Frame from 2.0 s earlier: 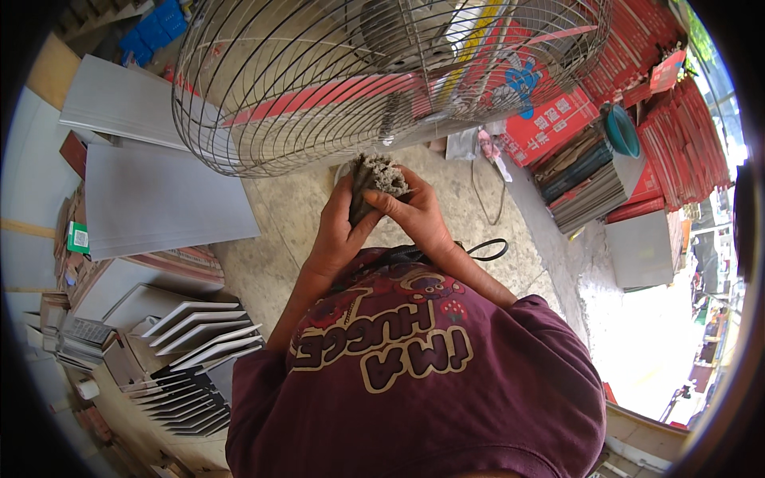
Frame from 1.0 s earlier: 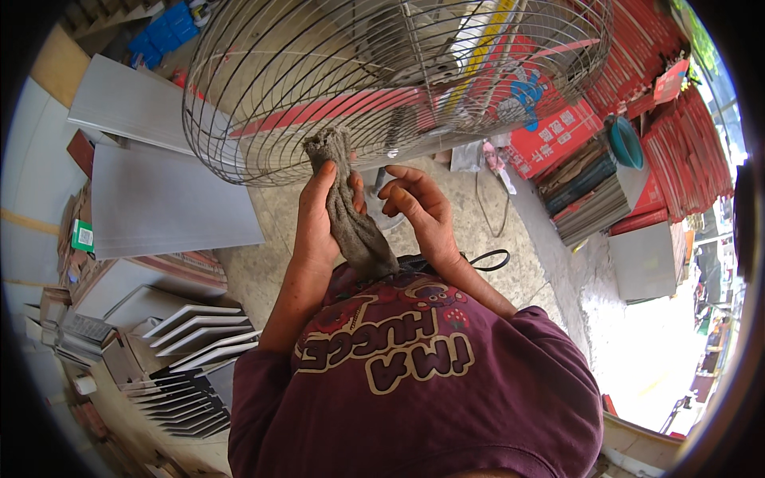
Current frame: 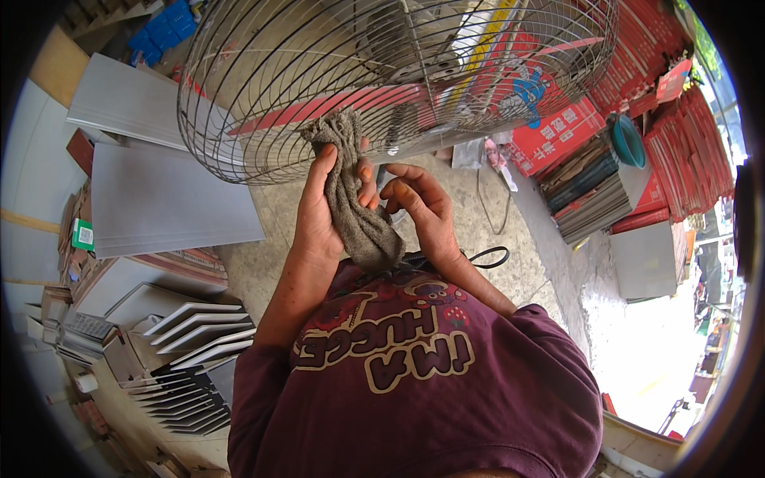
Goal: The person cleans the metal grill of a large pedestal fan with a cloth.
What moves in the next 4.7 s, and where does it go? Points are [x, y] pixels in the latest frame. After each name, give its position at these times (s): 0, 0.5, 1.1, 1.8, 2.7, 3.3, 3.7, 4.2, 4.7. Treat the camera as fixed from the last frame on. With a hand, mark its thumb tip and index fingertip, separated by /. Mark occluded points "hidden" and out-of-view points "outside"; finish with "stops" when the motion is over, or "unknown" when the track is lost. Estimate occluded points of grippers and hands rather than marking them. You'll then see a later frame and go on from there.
dirty gray cloth glove: [351, 195] [365, 182] [376, 164] [390, 162] [387, 73] [361, 79] [272, 116] [236, 159] [255, 105]
left hand: [325, 146]/[364, 142] [339, 123]/[388, 123] [376, 169]/[380, 141] [393, 190]/[375, 137] [277, 117]/[227, 82] [261, 119]/[228, 87] [243, 125]/[201, 97] [229, 154]/[187, 115] [230, 159]/[190, 129]
right hand: [398, 188]/[392, 169] [401, 186]/[396, 168] [379, 205]/[396, 150] [391, 198]/[407, 141] [421, 57]/outside [409, 47]/outside [314, 108]/[259, 43] [274, 153]/[216, 102] [287, 95]/[236, 31]

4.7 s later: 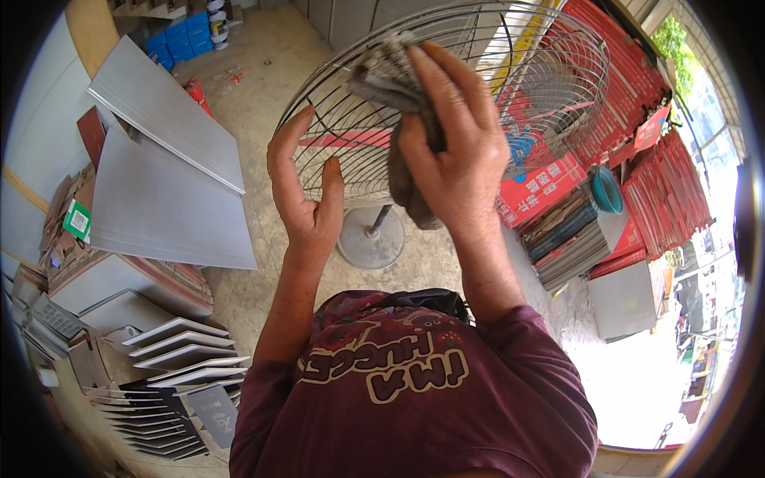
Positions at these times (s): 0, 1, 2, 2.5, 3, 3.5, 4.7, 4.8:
dirty gray cloth glove: [404, 114] [368, 166] [397, 191] [461, 173] [435, 193] [446, 185] [442, 205] [452, 203]
left hand: [328, 157]/[307, 117] [313, 173]/[297, 134] stops
right hand: [421, 114]/[420, 56] [380, 177]/[376, 130] [406, 191]/[415, 153] [469, 165]/[492, 151] [443, 184]/[459, 162] [449, 181]/[463, 164] [447, 189]/[451, 174] [457, 186]/[462, 171]

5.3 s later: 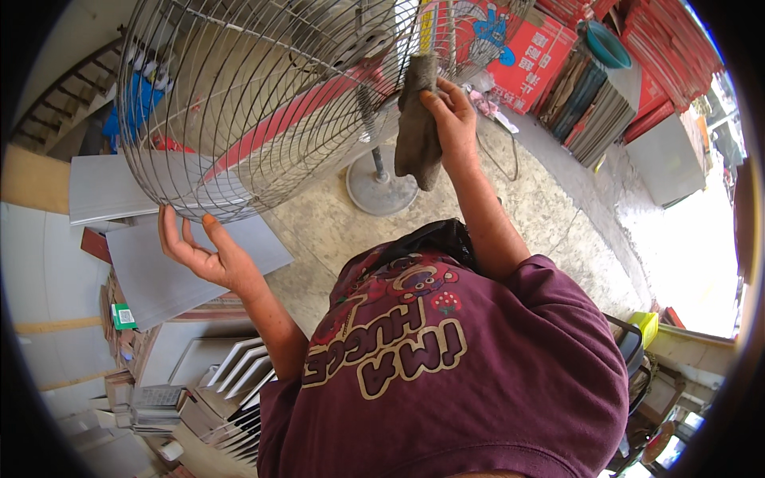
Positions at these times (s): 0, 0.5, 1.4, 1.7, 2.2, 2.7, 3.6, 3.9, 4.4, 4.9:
dirty gray cloth glove: [417, 122] [420, 121] [401, 125] [426, 101] [436, 89] [411, 103] [383, 113] [400, 101] [470, 58] [377, 103]
left hand: [203, 217]/[169, 206] [202, 218]/[166, 206] [216, 208]/[171, 205] [225, 199]/[178, 196] [231, 201]/[185, 198] [291, 195]/[250, 176] [337, 218]/[313, 191] [349, 215]/[330, 186] [364, 209]/[345, 180] [369, 209]/[350, 182]
right hand: [424, 95]/[430, 78] [429, 92]/[431, 77] [400, 96]/[398, 77] [436, 75]/[437, 59] [445, 62]/[445, 52] [418, 73]/[412, 56] [379, 87]/[375, 70] [400, 73]/[393, 56] [488, 30]/[486, 22] [373, 86]/[362, 65]

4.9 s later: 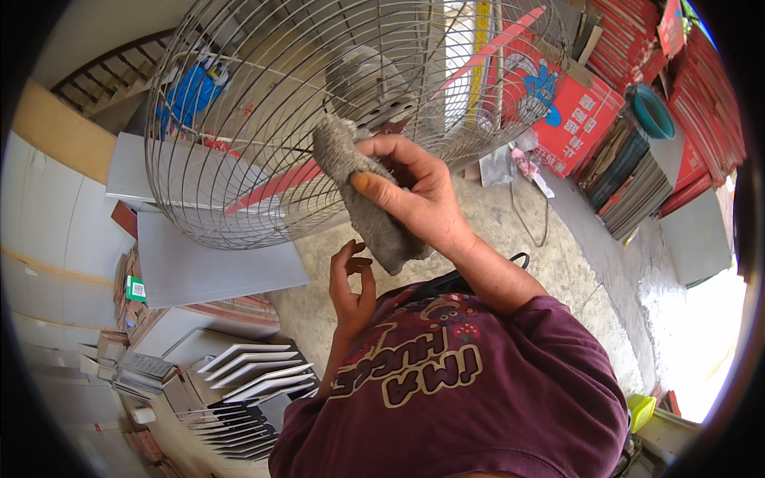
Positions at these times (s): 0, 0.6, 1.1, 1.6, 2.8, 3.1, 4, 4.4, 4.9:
dirty gray cloth glove: [365, 195] [412, 148] [461, 121] [301, 198] [336, 178] [314, 199] [275, 196] [181, 170] outside
left hand: [366, 269]/[353, 242] [362, 272]/[348, 248] [365, 274]/[350, 250] [362, 282]/[347, 259] [383, 249]/[318, 199] [354, 260]/[280, 209] [274, 190]/[221, 175] [175, 165]/[126, 171] outside
right hand: [361, 180]/[359, 154] [428, 126]/[426, 95] [488, 100]/[492, 75] [311, 203]/[304, 165] [358, 208]/[356, 156] [366, 253]/[335, 185] [398, 241]/[389, 162] [407, 226]/[404, 156] [412, 227]/[409, 166]

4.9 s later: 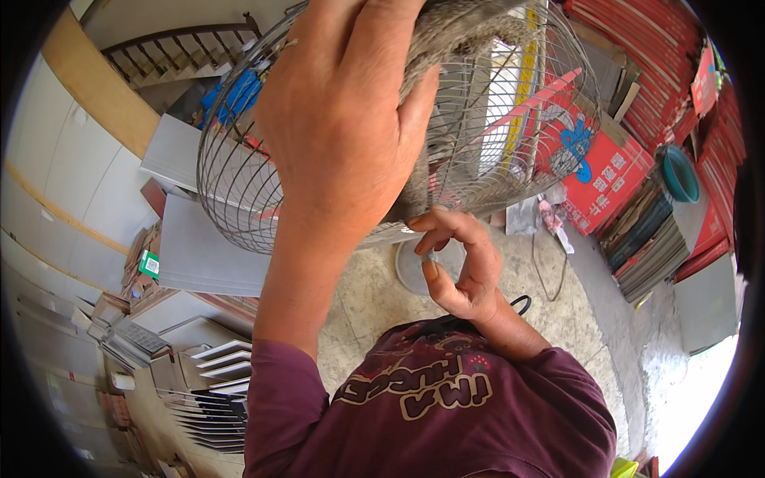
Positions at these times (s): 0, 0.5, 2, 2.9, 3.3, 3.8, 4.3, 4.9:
dirty gray cloth glove: [436, 66] [283, 115] [278, 169] [465, 101] [398, 161] [410, 204] [389, 211] [363, 184]
left hand: [419, 47]/outside [266, 27]/outside [266, 170]/[246, 133] [444, 129]/[477, 98] [375, 179]/[382, 141] [413, 209]/[393, 176] [388, 199]/[358, 165] [346, 162]/[307, 147]
right hand: [427, 263]/[433, 209] [427, 263]/[434, 213] [417, 264]/[414, 219] [438, 250]/[441, 209] [439, 238]/[443, 197] [421, 250]/[433, 197] [426, 255]/[429, 203] [448, 250]/[455, 205]

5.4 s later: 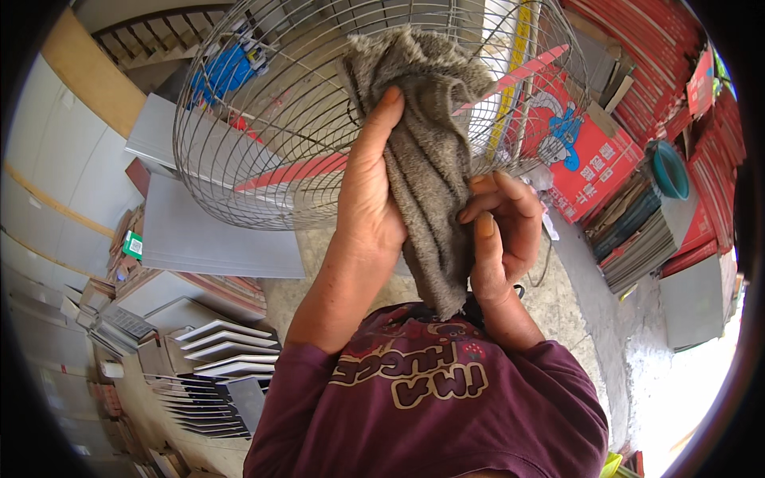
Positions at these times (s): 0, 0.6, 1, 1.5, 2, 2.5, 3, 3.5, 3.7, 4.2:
dirty gray cloth glove: [424, 161] [371, 222] [382, 221] [346, 232] [356, 227] [429, 208] [429, 222] [475, 202] [481, 214] [409, 224]
left hand: [391, 92]/[418, 86] [339, 189]/[364, 183] [356, 206]/[384, 193] [321, 233]/[344, 208] [354, 236]/[370, 210] [427, 218]/[424, 194] [410, 212]/[417, 202] [479, 196]/[481, 190] [477, 196]/[482, 191] [382, 198]/[399, 197]
right hand: [477, 218]/[496, 172] [405, 226]/[409, 188] [390, 235]/[402, 189] [362, 258]/[372, 211] [373, 273]/[375, 218] [436, 235]/[447, 183] [449, 239]/[445, 187] [498, 225]/[495, 182] [504, 222]/[504, 180] [490, 226]/[484, 190]

